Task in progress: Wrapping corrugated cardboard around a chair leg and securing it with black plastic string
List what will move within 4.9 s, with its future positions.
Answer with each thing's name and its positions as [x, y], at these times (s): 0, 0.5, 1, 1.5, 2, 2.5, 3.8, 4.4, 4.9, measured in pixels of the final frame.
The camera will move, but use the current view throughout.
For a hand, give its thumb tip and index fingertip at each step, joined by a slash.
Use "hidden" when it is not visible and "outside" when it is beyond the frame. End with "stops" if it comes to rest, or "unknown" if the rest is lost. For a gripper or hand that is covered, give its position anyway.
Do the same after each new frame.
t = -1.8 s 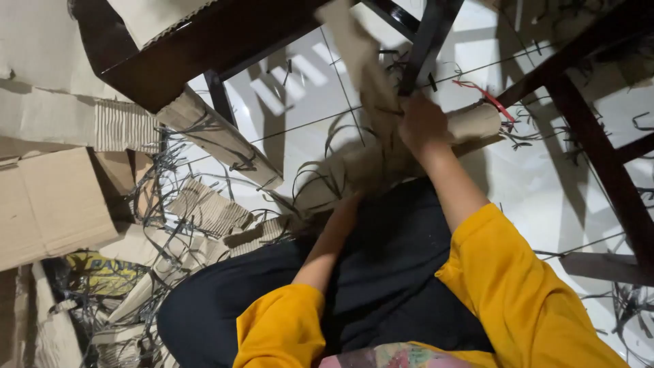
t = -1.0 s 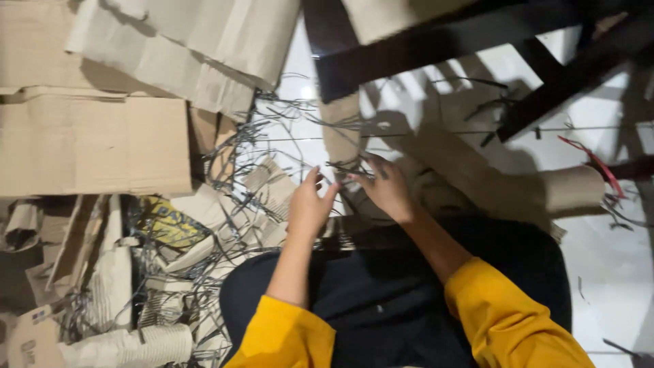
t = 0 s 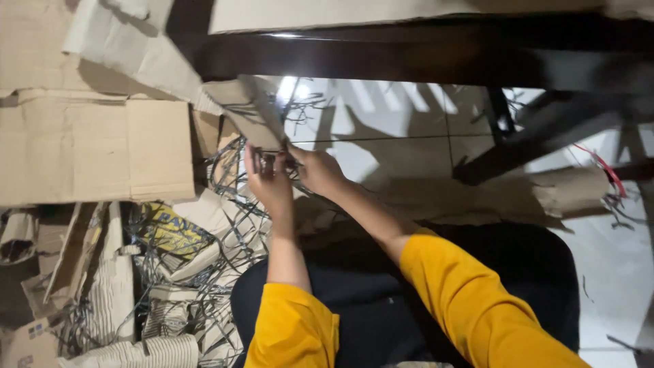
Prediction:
dark wooden chair with cardboard-covered seat: [399, 56] [354, 53] [362, 57] [364, 60] [344, 57] [339, 53] [389, 61] stops
corrugated cardboard strip: [470, 202] [448, 203] [451, 207] [458, 212] [450, 226] [387, 225] [350, 189] [333, 179] [376, 197]
left hand: [285, 154]/[248, 145] [366, 203]/[340, 175] [388, 211]/[365, 195] [388, 220]/[366, 198] [358, 224]/[349, 181] [292, 229]/[254, 164] [312, 180]/[271, 139] [304, 182]/[254, 152] [357, 178]/[319, 140]
right hand: [301, 167]/[282, 141] [461, 214]/[462, 211] [492, 172]/[499, 171] [472, 178]/[489, 180] [438, 192]/[451, 192] [428, 189]/[429, 191] [390, 239]/[393, 232] [392, 254]/[392, 245] [390, 248]/[390, 244]

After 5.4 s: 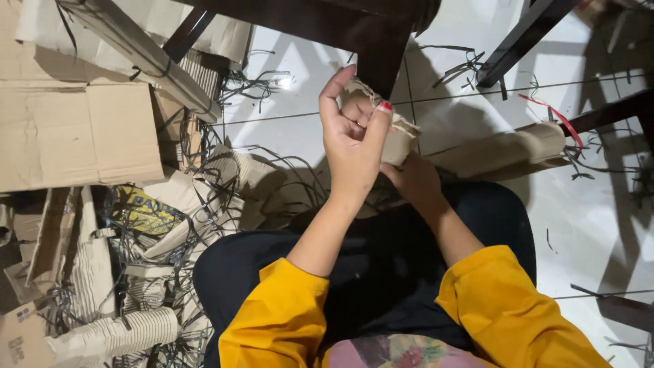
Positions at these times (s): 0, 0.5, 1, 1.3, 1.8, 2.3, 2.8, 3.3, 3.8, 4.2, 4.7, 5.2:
corrugated cardboard strip: [396, 138] [375, 115] [380, 108] [383, 116] [379, 115] [379, 115] [379, 115] [379, 115] [379, 115] [379, 115] [372, 116] [377, 106]
black plastic string: hidden hidden [392, 164] [386, 181] [340, 184] [350, 170] [425, 121] [456, 40] [411, 58] [400, 73] [333, 97] [375, 134]
left hand: [382, 107]/[350, 69] [374, 138]/[335, 107] [384, 134]/[347, 99] [374, 147]/[345, 111] [322, 190]/[331, 206] [353, 163]/[354, 159] [329, 116]/[337, 107] [323, 116]/[318, 101] [336, 81]/[338, 65] [301, 92]/[296, 79] [312, 118]/[305, 103] [389, 157]/[401, 150]
right hand: [379, 166]/[392, 155] [370, 151]/[384, 149] [403, 166]/[404, 171] [406, 144]/[409, 175] [368, 147]/[370, 178] [350, 167]/[353, 185] [503, 112]/[499, 105] [530, 45]/[529, 42] [427, 62]/[421, 72] [444, 94]/[434, 78] [369, 102]/[424, 88] [378, 123]/[399, 114]

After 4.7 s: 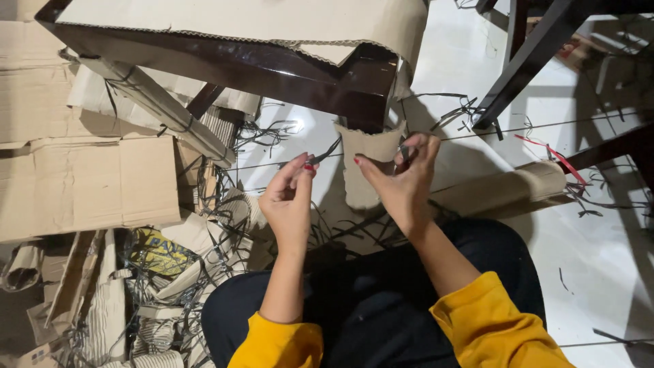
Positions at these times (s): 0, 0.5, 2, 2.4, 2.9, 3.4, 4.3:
black plastic string: [329, 150] [367, 182] [352, 158] [368, 151] [367, 157] [372, 182] [360, 149]
left hand: [311, 168]/[304, 156] [379, 204]/[388, 198] [375, 164]/[379, 172] [360, 147]/[358, 143] [365, 165]/[366, 161] [378, 184]/[372, 192] [336, 152]/[333, 160]
right hand: [362, 153]/[411, 140] [370, 172]/[391, 163] [385, 169]/[386, 160] [381, 155]/[362, 160] [377, 163]/[375, 162] [385, 158]/[389, 161] [420, 138]/[414, 147]

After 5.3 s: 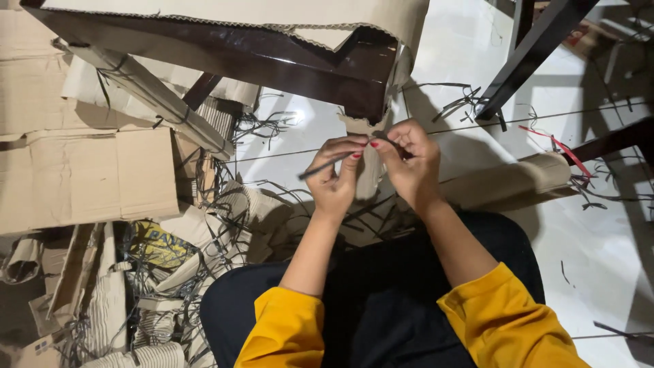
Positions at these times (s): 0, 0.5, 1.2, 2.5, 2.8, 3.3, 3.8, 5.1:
black plastic string: [363, 145] [379, 148] [368, 138] [363, 145] [365, 146] [366, 152] [368, 144] [368, 144]
left hand: [362, 144]/[366, 147] [375, 153]/[378, 146] [372, 154]/[367, 145] [360, 158]/[330, 125] [363, 155]/[324, 124] [357, 158]/[346, 139] [354, 210]/[350, 196] [360, 278]/[343, 241]
right hand: [377, 139]/[390, 141] [371, 145]/[370, 153] [375, 147]/[374, 148] [375, 153]/[375, 152] [376, 156]/[375, 157] [377, 155]/[377, 155] [397, 203]/[399, 199] [351, 251]/[345, 258]

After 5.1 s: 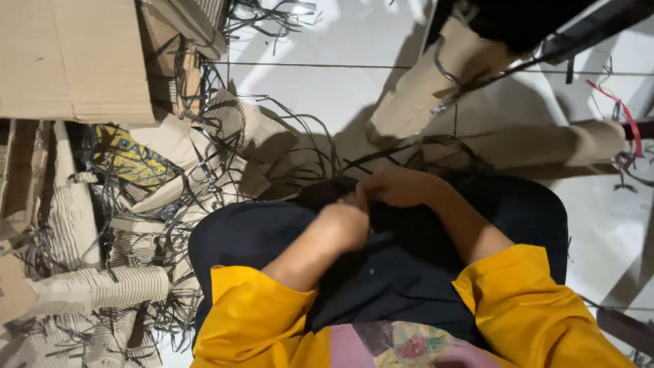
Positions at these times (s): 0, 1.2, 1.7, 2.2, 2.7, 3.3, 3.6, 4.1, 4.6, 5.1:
black plastic string: [363, 192] [417, 154] [474, 135] [438, 134] [429, 130] [429, 157] [436, 155] [459, 153] [441, 166] [450, 204]
left hand: [372, 230]/[358, 186] [390, 186]/[390, 153] [398, 191]/[405, 157] [393, 170]/[384, 158] [387, 103]/[388, 81] [375, 147]/[384, 146] [426, 162]/[427, 165] [405, 148]/[417, 143] [413, 144]/[417, 143] [417, 168]/[424, 164]
right hand: [367, 200]/[357, 206] [452, 143]/[453, 132] [594, 70]/[596, 82] [526, 44]/[518, 49] [457, 77]/[451, 80] [475, 156]/[470, 147] [431, 195]/[424, 197] [505, 163]/[508, 184] [441, 142]/[435, 129] [444, 147]/[451, 143]

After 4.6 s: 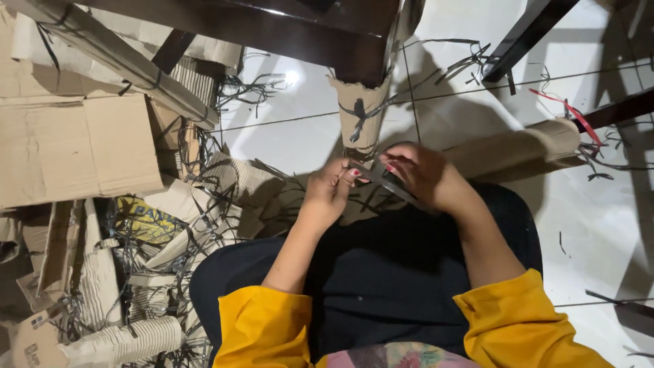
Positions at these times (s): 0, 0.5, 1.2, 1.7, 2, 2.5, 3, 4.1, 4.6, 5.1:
black plastic string: [388, 184] [401, 215] [397, 221] [397, 222] [393, 216] [390, 214] [390, 212] [381, 209] [378, 205] [354, 199]
tangled black plastic string: [406, 149] [406, 149] [413, 133] [429, 139] [426, 141] [424, 142] [419, 133] [448, 132] [456, 143] [416, 131]
left hand: [357, 170]/[362, 168] [367, 188]/[373, 185] [365, 191]/[372, 191] [364, 192]/[373, 192] [360, 193]/[369, 194] [358, 196]/[362, 196] [362, 195]/[363, 195] [361, 195]/[364, 194] [356, 197]/[367, 192] [318, 193]/[340, 190]
right hand: [385, 164]/[380, 154] [415, 169]/[423, 164] [428, 140]/[426, 137] [452, 141]/[459, 140] [456, 143]/[465, 132] [427, 151]/[432, 157] [425, 140]/[430, 116] [466, 114]/[464, 107] [479, 106]/[481, 106] [411, 96]/[409, 94]

